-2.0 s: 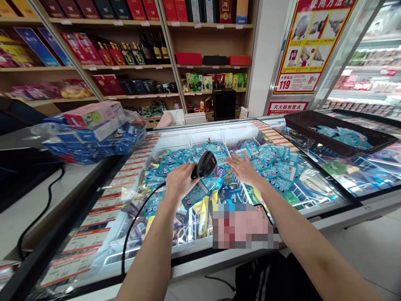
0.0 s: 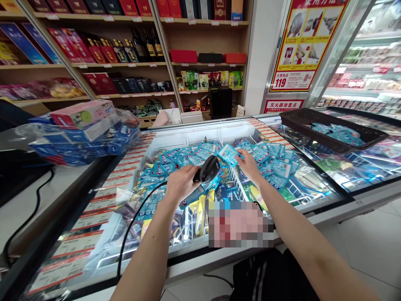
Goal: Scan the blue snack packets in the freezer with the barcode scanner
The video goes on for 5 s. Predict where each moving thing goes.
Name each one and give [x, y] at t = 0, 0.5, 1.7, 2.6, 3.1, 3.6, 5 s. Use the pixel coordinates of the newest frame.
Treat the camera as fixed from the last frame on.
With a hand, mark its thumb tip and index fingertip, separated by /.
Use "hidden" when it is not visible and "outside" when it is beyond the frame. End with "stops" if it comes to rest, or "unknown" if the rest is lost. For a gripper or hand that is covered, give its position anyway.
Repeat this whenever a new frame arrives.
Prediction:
black corded barcode scanner: [208, 170] [208, 170] [208, 170] [206, 170] [205, 171] [190, 167] [188, 173]
blue snack packet: [229, 155] [229, 155] [229, 155] [255, 151] [255, 150] hidden hidden
left hand: [199, 179]/[200, 170] [199, 178]/[200, 171] [200, 179]/[201, 171] [198, 178]/[199, 170] [196, 178]/[198, 170] [183, 176]/[182, 169] [178, 183]/[180, 173]
right hand: [237, 156]/[235, 153] [236, 157]/[235, 154] [236, 157]/[235, 154] [251, 152]/[254, 148] [245, 157]/[244, 152] [232, 162]/[229, 161] [213, 166]/[211, 164]

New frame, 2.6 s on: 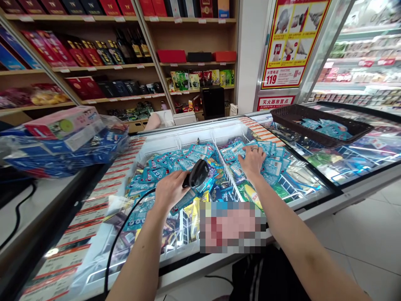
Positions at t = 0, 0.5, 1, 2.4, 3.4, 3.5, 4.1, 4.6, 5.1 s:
black corded barcode scanner: [197, 175] [195, 175] [179, 172] [178, 178] [184, 177] [187, 177] [194, 174] stops
blue snack packet: hidden hidden hidden [200, 169] [216, 158] [217, 157] stops
left hand: [188, 183]/[189, 175] [186, 184]/[188, 175] [172, 183]/[171, 175] [168, 190]/[169, 180] [175, 188]/[176, 179] [178, 187]/[179, 178] [188, 184]/[188, 176] stops
right hand: [241, 153]/[244, 149] [235, 158]/[235, 153] [223, 164]/[219, 164] [203, 170]/[201, 167] [223, 159]/[226, 156] unknown

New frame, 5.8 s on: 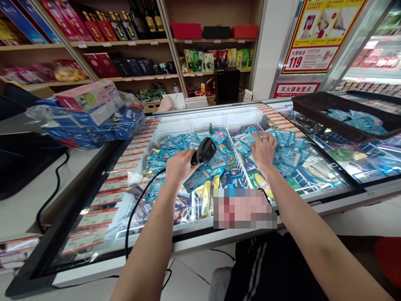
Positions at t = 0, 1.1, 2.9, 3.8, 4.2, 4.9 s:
black corded barcode scanner: [204, 152] [205, 153] [213, 159] [213, 160] [211, 158] [203, 154]
blue snack packet: hidden [220, 161] [234, 145] [234, 145] [236, 142] [257, 141]
left hand: [198, 161]/[197, 155] [198, 163]/[198, 155] [205, 167]/[205, 159] [205, 167]/[205, 159] [203, 166]/[204, 158] [197, 163]/[196, 156]
right hand: [252, 143]/[253, 136] [223, 164]/[223, 148] [241, 148]/[241, 141] [241, 148]/[242, 142] [244, 145]/[245, 135] [245, 147]/[255, 137]

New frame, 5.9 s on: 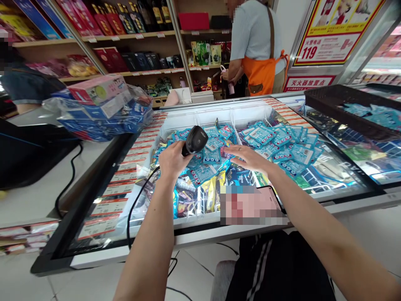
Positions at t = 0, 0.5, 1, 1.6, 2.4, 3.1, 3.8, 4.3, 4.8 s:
black corded barcode scanner: [195, 141] [197, 143] [207, 149] [213, 153] [216, 155] [214, 153] [202, 147] [194, 142] [195, 144]
blue snack packet: [216, 157] [228, 156] [232, 148] [237, 141] [238, 141] [254, 131] [268, 135] hidden hidden
left hand: [192, 153]/[187, 145] [192, 154]/[189, 148] [200, 159]/[199, 151] [205, 162]/[205, 154] [208, 163]/[208, 155] [206, 162]/[206, 154] [197, 157]/[194, 150] [191, 154]/[187, 147] [191, 156]/[188, 147]
right hand: [232, 160]/[223, 153] [235, 158]/[234, 159] [239, 154]/[240, 145] [247, 144]/[245, 137] [246, 144]/[246, 137] [261, 135]/[261, 124] [259, 139]/[260, 136] [246, 144]/[243, 136] [225, 178]/[216, 175]

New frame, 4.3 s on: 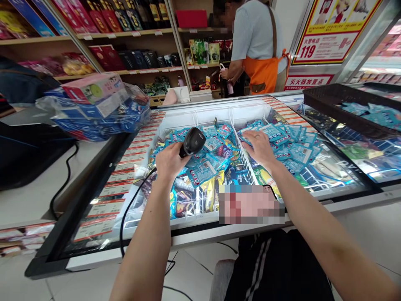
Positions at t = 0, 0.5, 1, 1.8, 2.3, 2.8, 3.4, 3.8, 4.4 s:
black corded barcode scanner: [192, 142] [193, 143] [200, 146] [205, 149] [208, 150] [213, 154] [216, 155] [215, 155] [206, 150]
blue snack packet: [203, 171] [203, 171] [223, 160] [228, 158] [238, 144] [239, 140] [240, 140] [239, 140] [266, 131]
left hand: [189, 154]/[185, 147] [189, 156]/[186, 147] [195, 157]/[192, 151] [199, 159]/[196, 152] [201, 160]/[200, 152] [205, 163]/[204, 156] [206, 164]/[206, 156] [206, 163]/[207, 156] [199, 160]/[198, 152]
right hand: [244, 143]/[241, 135] [223, 178]/[215, 175] [231, 162]/[233, 154] [234, 158]/[236, 154] [243, 142]/[245, 139] [246, 140]/[247, 137] [247, 139]/[247, 136] [247, 139]/[247, 135] [265, 131]/[271, 127]

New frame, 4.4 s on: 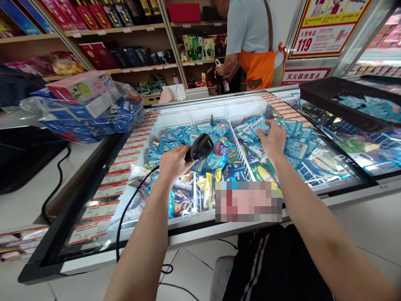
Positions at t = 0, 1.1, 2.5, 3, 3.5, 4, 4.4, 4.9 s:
black corded barcode scanner: [200, 148] [191, 144] [199, 148] [201, 148] [207, 152] stops
blue snack packet: hidden hidden [223, 153] [231, 140] stops
left hand: [193, 159]/[192, 151] [187, 156]/[183, 148] [193, 158]/[191, 151] [194, 159]/[193, 153] [199, 162]/[199, 154] stops
right hand: [260, 128]/[267, 123] [250, 134]/[252, 126] [227, 149]/[229, 144] [232, 144]/[238, 135] [234, 141]/[237, 135] stops

